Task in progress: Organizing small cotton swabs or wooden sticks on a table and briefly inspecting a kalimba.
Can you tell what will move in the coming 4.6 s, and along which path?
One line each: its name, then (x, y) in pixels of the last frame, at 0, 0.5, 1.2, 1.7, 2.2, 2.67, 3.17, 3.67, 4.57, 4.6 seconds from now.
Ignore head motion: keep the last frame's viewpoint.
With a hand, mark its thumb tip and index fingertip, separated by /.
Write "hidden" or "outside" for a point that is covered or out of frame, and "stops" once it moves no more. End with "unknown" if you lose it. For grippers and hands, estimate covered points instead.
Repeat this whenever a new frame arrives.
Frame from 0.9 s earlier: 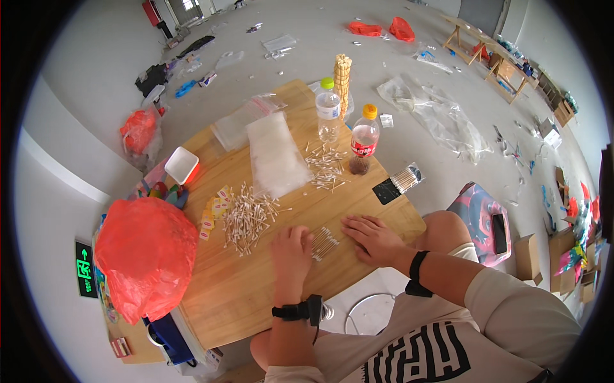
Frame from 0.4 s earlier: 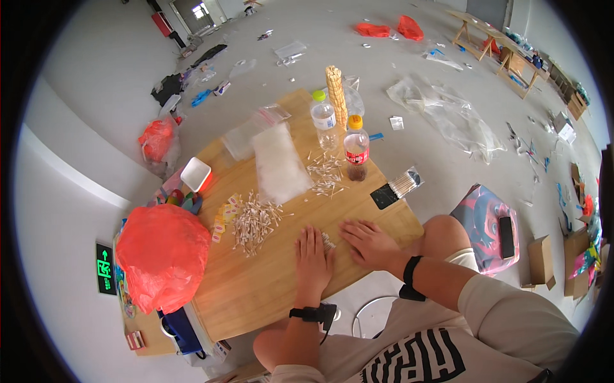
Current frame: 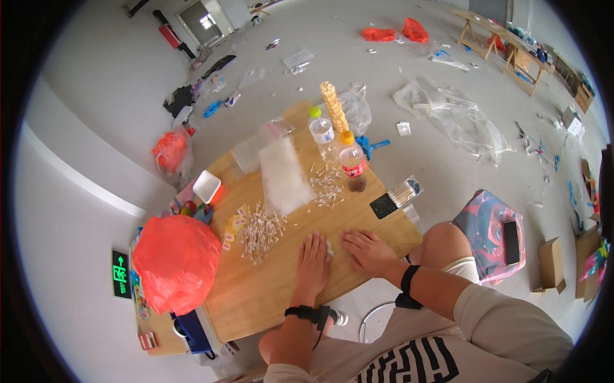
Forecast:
left hand: (329, 259)/(321, 237) (340, 262)/(320, 242) (323, 259)/(308, 242) (291, 263)/(295, 241) (292, 263)/(299, 240) (293, 264)/(301, 240) unknown
right hand: (352, 258)/(344, 242) (497, 311)/(473, 348) (402, 295)/(401, 320) (342, 229)/(329, 220) (342, 232)/(328, 223) (339, 235)/(327, 224) (349, 228)/(333, 221) (339, 236)/(326, 226) (340, 286)/(339, 255) (340, 286)/(339, 255)

